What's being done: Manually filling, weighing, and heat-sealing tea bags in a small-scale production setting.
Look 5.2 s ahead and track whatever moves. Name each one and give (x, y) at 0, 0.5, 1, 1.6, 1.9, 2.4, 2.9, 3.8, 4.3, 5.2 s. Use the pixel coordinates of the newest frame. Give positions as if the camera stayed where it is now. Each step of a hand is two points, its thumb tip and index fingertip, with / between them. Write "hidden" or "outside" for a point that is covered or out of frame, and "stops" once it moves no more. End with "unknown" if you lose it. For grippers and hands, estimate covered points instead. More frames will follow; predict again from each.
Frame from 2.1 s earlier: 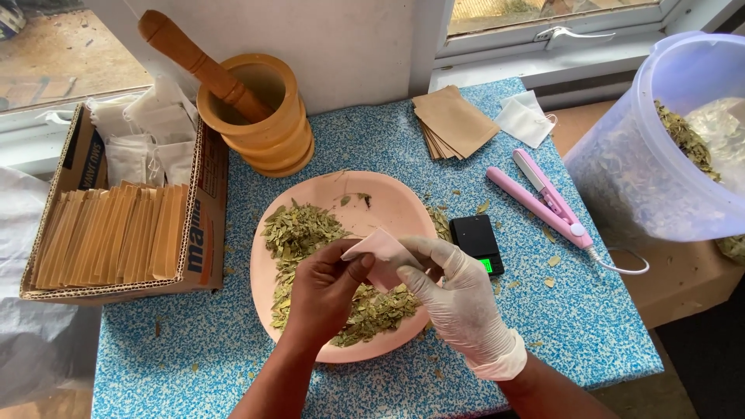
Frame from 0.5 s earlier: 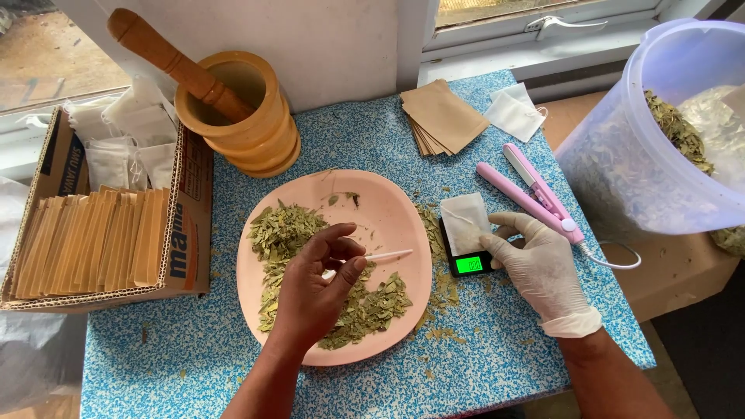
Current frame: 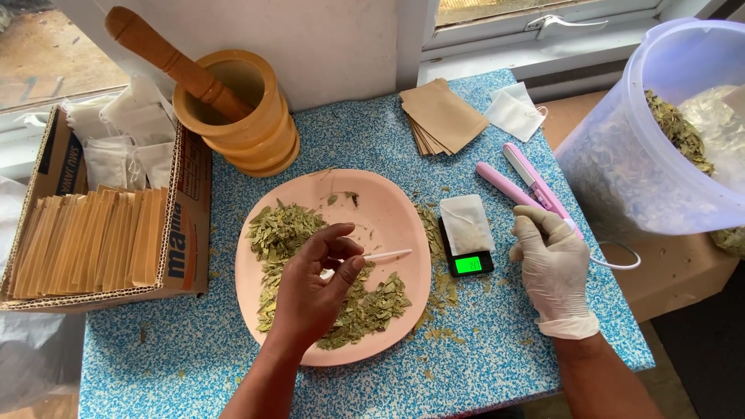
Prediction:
white filter tea bag: (466, 225) (466, 225) (466, 225) (466, 225) (466, 227) (458, 230) (299, 238) (237, 220) stops
white plastic spoon: (365, 258) (365, 258) (365, 258) (365, 258) (365, 258) (365, 258) (365, 258) (360, 255) (358, 272) (388, 301)
left hand: (360, 262)/(353, 228) (359, 262)/(352, 228) (360, 261)/(353, 227) (355, 258)/(348, 226) (351, 257)/(344, 223) (309, 243)/(300, 215) (297, 269)/(289, 215) (235, 231)/(224, 207) (238, 231)/(228, 211) (241, 231)/(233, 210)
right hand: (518, 217)/(513, 207) (512, 220)/(508, 209) (512, 221)/(508, 210) (479, 195)/(470, 183) (468, 202)/(459, 188) (468, 204)/(455, 185) (314, 227)/(303, 195) (348, 265)/(346, 250) (341, 294)/(339, 285) (372, 320)/(371, 309)

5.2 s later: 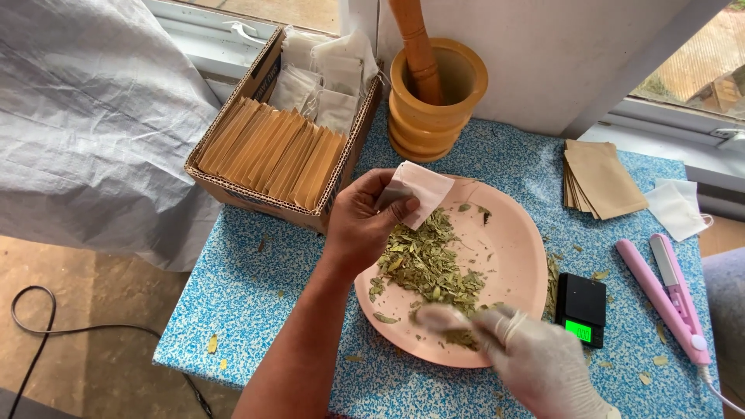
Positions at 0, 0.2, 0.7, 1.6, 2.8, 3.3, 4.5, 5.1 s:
white filter tea bag: (417, 193) (425, 205) (451, 228) (462, 249) (457, 272) (471, 271) (484, 261) (487, 248)
white plastic spoon: (462, 324) (485, 285) (524, 236) (499, 254) (528, 261) (545, 271) (521, 272) (525, 258)
left hand: (417, 203)/(413, 181) (426, 211)/(425, 191) (443, 230)/(431, 231) (452, 245)/(441, 247) (444, 284)/(442, 253) (460, 270)/(457, 263) (468, 263)/(469, 248) (464, 264)/(470, 233)
right hand: (470, 335)/(467, 325) (495, 303)/(500, 288) (541, 248)/(548, 228) (521, 265)/(517, 248) (542, 271)/(546, 256) (568, 290)/(568, 270) (544, 285)/(544, 265) (551, 272)/(552, 257)

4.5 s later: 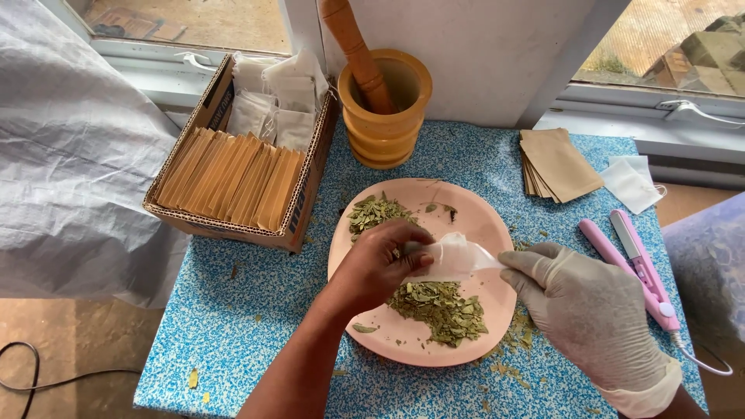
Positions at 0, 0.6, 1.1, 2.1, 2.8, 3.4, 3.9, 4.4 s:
white plastic spoon: (492, 263) (493, 249) (481, 259) (477, 256) (475, 259) (472, 260) (470, 263) (466, 263)
left hand: (432, 262)/(431, 247) (427, 263)/(431, 232) (427, 261)/(439, 230) (415, 248)/(430, 226) (412, 247)/(425, 221) (419, 258)/(431, 231) (422, 260)/(435, 233) (417, 257)/(430, 227)
right hand: (505, 274)/(505, 254) (509, 260)/(509, 245) (493, 271)/(490, 252) (485, 272)/(484, 255) (485, 274)/(482, 258) (477, 273)/(476, 258) stops

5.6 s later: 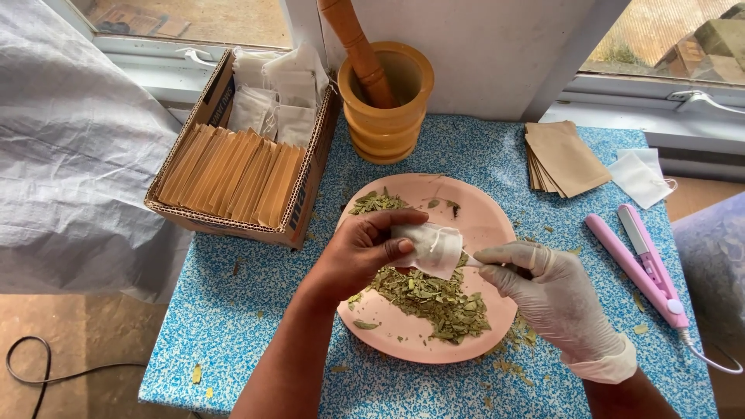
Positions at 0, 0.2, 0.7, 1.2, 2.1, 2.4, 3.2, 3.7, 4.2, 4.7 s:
white filter tea bag: (428, 249) (430, 250) (423, 248) (423, 255) (424, 258) (414, 250) (423, 258) (405, 242) (385, 222) (366, 220)
white plastic spoon: (469, 260) (468, 261) (471, 259) (461, 263) (460, 268) (471, 262) (463, 268) (478, 262) (465, 272) (434, 282)
left hand: (412, 246)/(424, 220) (416, 253)/(428, 223) (434, 289)/(430, 208) (400, 264)/(430, 217) (406, 269)/(435, 224) (391, 264)/(424, 217) (408, 274)/(434, 224) (390, 262)/(416, 211) (416, 238)/(410, 193) (336, 216)/(396, 174)
right hand: (479, 278)/(476, 259) (477, 276)/(472, 258) (479, 273)/(476, 257) (469, 275)/(465, 260) (466, 279)/(461, 263) (478, 277)/(473, 260) (469, 281)/(465, 265) (485, 279)/(482, 262) (469, 288)/(467, 268) (442, 283)/(444, 264)

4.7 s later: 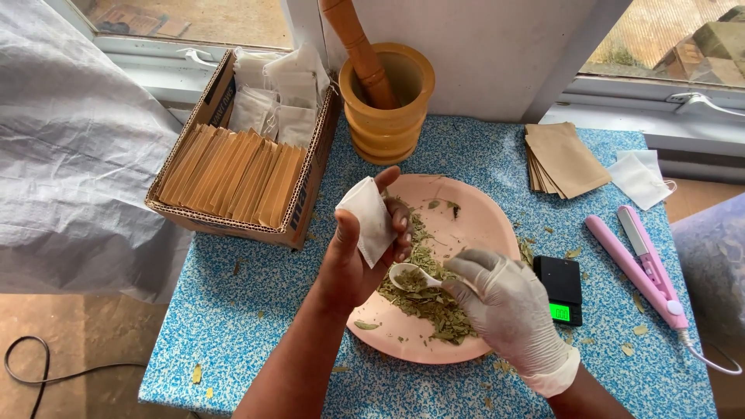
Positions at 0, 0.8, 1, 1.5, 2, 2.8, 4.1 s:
white filter tea bag: (368, 220) (436, 224) (436, 232) (440, 245) (449, 246) stops
left hand: (338, 216)/(397, 174) (419, 229)/(434, 200) (425, 231)/(430, 226) (446, 254)/(430, 249) (440, 246)/(440, 246) (445, 256)/(442, 236) (442, 248)/(437, 237)
right hand: (443, 283)/(445, 264) (446, 223)/(443, 213) (442, 232)/(443, 221) (447, 243)/(448, 223) (463, 249)/(466, 236) (462, 251)/(468, 223) (446, 259)/(460, 215)

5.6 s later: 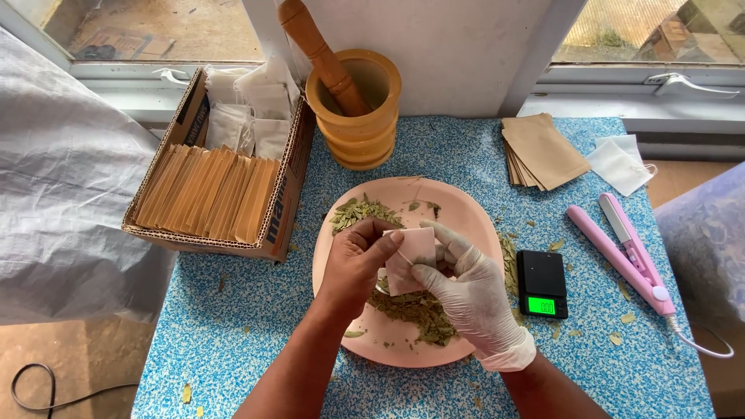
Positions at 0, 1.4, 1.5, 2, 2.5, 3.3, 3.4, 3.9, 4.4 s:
white filter tea bag: (410, 258) (404, 244) (404, 243) (419, 235) (555, 244) (552, 259) stops
left hand: (401, 236)/(401, 239) (407, 242)/(400, 222) (407, 241)/(400, 222) (398, 230)/(398, 211) (402, 235)/(402, 215) stops
right hand: (414, 269)/(421, 220) (423, 259)/(420, 227) (423, 259)/(420, 228) (430, 248)/(434, 218) (567, 259)/(579, 231) (570, 272)/(579, 248) (569, 273)/(579, 249) (587, 269)/(592, 253) (592, 269)/(595, 253)

